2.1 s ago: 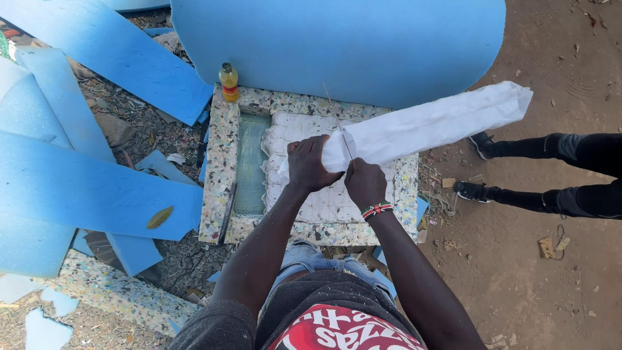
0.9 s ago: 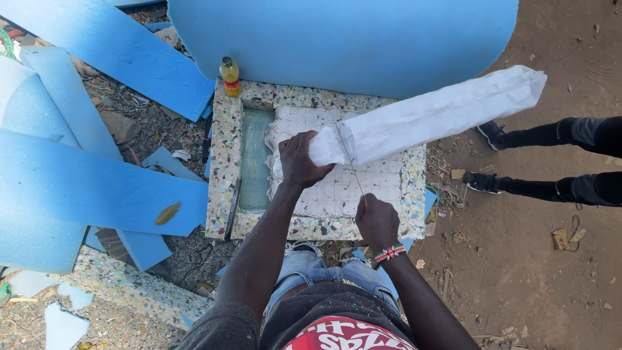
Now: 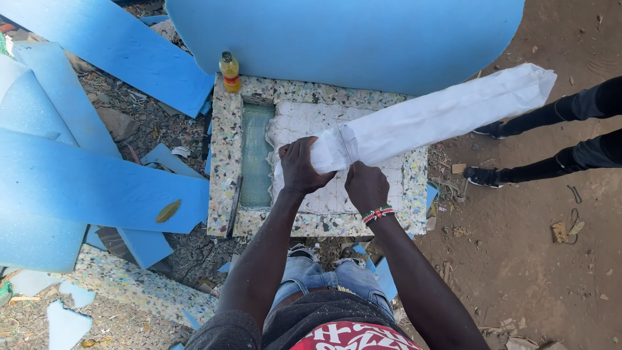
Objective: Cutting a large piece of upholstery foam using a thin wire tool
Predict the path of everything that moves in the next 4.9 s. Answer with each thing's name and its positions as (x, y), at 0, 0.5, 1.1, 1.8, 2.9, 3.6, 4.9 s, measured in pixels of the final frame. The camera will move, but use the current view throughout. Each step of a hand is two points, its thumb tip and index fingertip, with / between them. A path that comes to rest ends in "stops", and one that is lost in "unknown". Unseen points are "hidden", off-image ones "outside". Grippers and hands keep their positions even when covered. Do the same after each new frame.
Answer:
white fabric pocket-spring panel: (426, 119) (427, 126) (425, 122) (429, 115) (427, 107) (414, 103) (426, 131)
thin orange saw blade: (339, 134) (338, 139) (352, 173) (343, 103) (402, 53) (338, 152) (349, 188)
left hand: (337, 169)/(319, 139) (341, 176)/(319, 147) (334, 175)/(311, 144) (337, 176)/(329, 134) (335, 140)/(351, 116) (325, 128)/(333, 111) (330, 152)/(350, 145)
right hand: (363, 186)/(366, 201) (355, 176)/(357, 188) (363, 207)/(365, 219) (363, 162)/(361, 169) (388, 119)/(378, 128) (349, 183)/(346, 183) (361, 221)/(358, 220)

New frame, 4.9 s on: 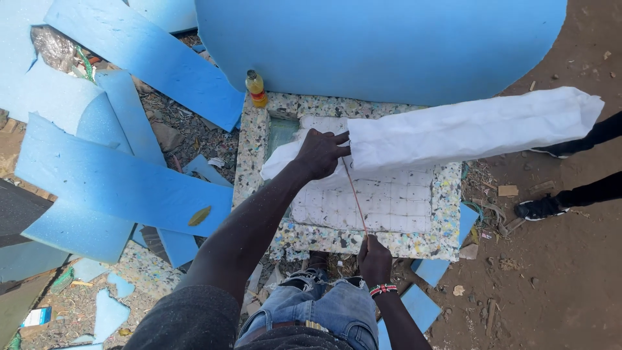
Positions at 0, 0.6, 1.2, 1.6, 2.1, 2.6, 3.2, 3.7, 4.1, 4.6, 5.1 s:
white fabric pocket-spring panel: (437, 136) (429, 113) (426, 109) (424, 107) (431, 110) (421, 104) (431, 104) (412, 99) (407, 97) (406, 107) (402, 107)
thin orange saw blade: (356, 196) (355, 181) (351, 164) (357, 180) (345, 145) (359, 157) (364, 167) (348, 153) (345, 138) stops
left hand: (333, 157)/(354, 151) (328, 153)/(360, 137) (323, 153)/(353, 128) (320, 154)/(351, 126) (329, 165)/(359, 136) (326, 146)/(346, 116) (363, 130)/(361, 128) (333, 126)/(350, 112) (331, 128)/(352, 108) (336, 131)/(359, 109) (334, 133)/(350, 117)
right hand: (366, 232)/(365, 231) (365, 216)/(364, 214) (363, 193)/(362, 197) (365, 202)/(363, 206) (359, 184)/(359, 189) (365, 173)/(366, 177) (374, 202)/(369, 195) (363, 201)/(358, 177) (356, 179)/(351, 157) stops

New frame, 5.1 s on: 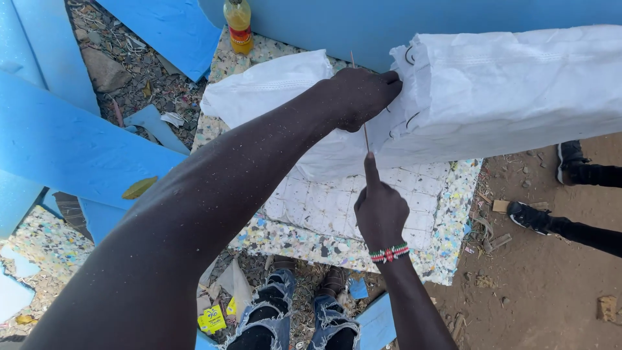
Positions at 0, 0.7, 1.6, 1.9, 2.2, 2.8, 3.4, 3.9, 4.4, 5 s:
white fabric pocket-spring panel: (466, 97) (456, 97) (454, 90) (451, 88) (450, 88) (448, 86) (443, 81) (442, 86) (444, 91) (429, 94)
thin orange saw blade: (363, 122) (373, 158) (369, 161) (364, 106) (366, 150) (360, 111) (356, 105) (356, 131) (358, 180) (354, 178)
left hand: (351, 116)/(379, 97) (353, 116)/(376, 94) (342, 124)/(378, 109) (338, 123)/(376, 107) (338, 125)/(377, 107) (332, 126)/(380, 101) (328, 124)/(379, 98) (327, 128)/(377, 104) (323, 134)/(375, 104) (352, 123)/(352, 102)
right hand: (368, 193)/(370, 155) (374, 215)/(378, 189) (375, 204)/(372, 210) (371, 166)/(370, 172) (369, 188)/(368, 197) (367, 161)/(368, 170) (363, 160)/(364, 170) (362, 181)/(361, 193) (359, 209)/(361, 219) (358, 227)/(355, 236)

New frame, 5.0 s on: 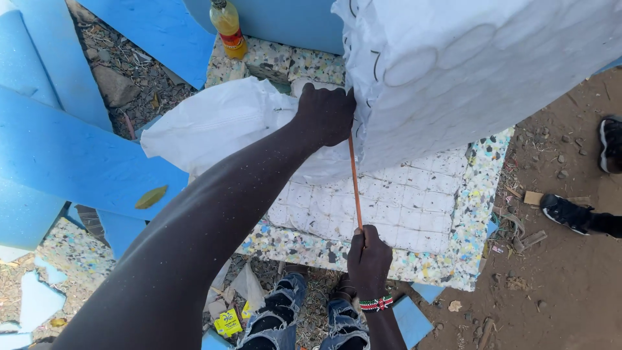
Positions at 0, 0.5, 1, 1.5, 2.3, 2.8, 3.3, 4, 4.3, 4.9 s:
white fabric pocket-spring panel: (432, 83) (421, 96) (416, 92) (423, 92) (423, 88) (422, 88) (428, 85) (422, 78) (424, 81) (421, 86)
thin orange saw blade: (355, 180) (366, 173) (364, 151) (358, 144) (354, 111) (353, 108) (352, 113) (361, 160) (362, 171) (354, 122)
left hand: (349, 120)/(348, 98) (371, 115)/(388, 105) (373, 102)/(384, 99) (373, 119)/(388, 104) (383, 109)/(390, 94) (383, 108)/(388, 93) (374, 111)/(382, 95) (375, 109)/(377, 92) (377, 111)/(379, 92) (378, 115)/(378, 96)
right hand: (360, 232)/(357, 241) (375, 216)/(373, 225) (370, 186)/(371, 198) (369, 184)/(370, 192) (364, 173)/(366, 180) (364, 167)/(366, 176) (362, 172)/(361, 180) (368, 194)/(368, 204) (367, 205)/(368, 214) (364, 174)/(364, 182)

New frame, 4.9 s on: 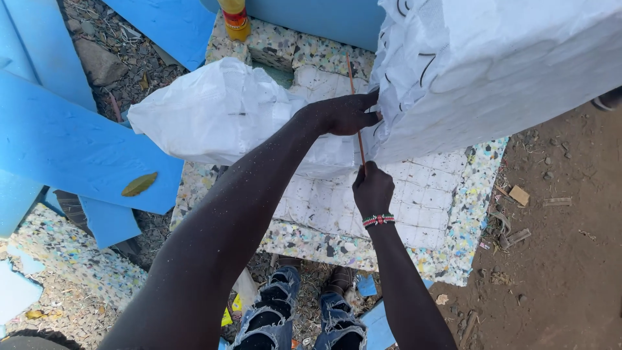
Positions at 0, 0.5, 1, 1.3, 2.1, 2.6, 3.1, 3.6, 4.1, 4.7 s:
white fabric pocket-spring panel: (435, 83) (436, 89) (422, 90) (426, 115) (424, 126) (422, 127) (417, 137) (414, 147) (408, 162) (410, 163)
thin orange saw blade: (357, 117) (353, 106) (360, 173) (367, 183) (367, 179) (365, 182) (361, 174) (355, 147) (355, 142) (352, 140)
left hand: (390, 111)/(388, 91) (386, 117)/(389, 91) (352, 117)/(350, 110) (375, 128)/(374, 126) (381, 132)/(353, 129) (381, 132)/(350, 128) (379, 136)/(346, 134) (378, 140)/(346, 141) (377, 150)/(347, 146) (348, 137)/(368, 126)
right hand: (365, 170)/(364, 179) (364, 166)/(363, 173) (372, 212)/(372, 223) (374, 226)/(372, 229) (374, 214)/(374, 223) (372, 217)/(371, 229) (367, 209)/(366, 221) (365, 192)/(364, 203) (362, 190)/(361, 199) (360, 187)/(359, 197)

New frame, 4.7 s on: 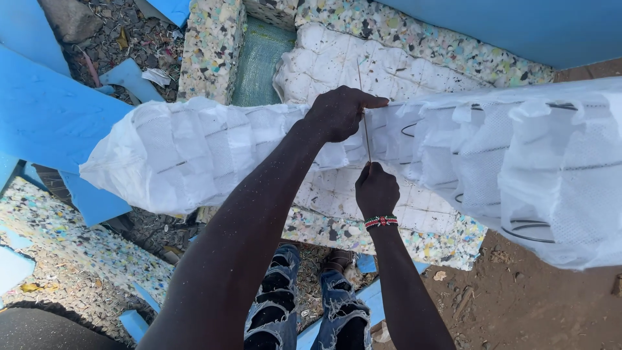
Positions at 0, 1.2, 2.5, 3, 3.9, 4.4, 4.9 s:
white fabric pocket-spring panel: (432, 146) (430, 140) (439, 173) (425, 201) (395, 229) stops
thin orange saw blade: (364, 115) (368, 173) (366, 170) (360, 164) (360, 176) (347, 163) (347, 174)
left hand: (361, 112)/(385, 100) (391, 109)/(357, 112) (343, 121)/(344, 116) (336, 125)/(332, 116) (337, 174)/(349, 149) (336, 169)/(344, 154) (334, 173)/(343, 153)
right hand: (371, 169)/(369, 179) (373, 214)/(370, 226) (366, 213)/(364, 224) (357, 211)/(353, 220) (349, 233)/(343, 231) (339, 218)/(338, 221) (338, 226)/(336, 235)

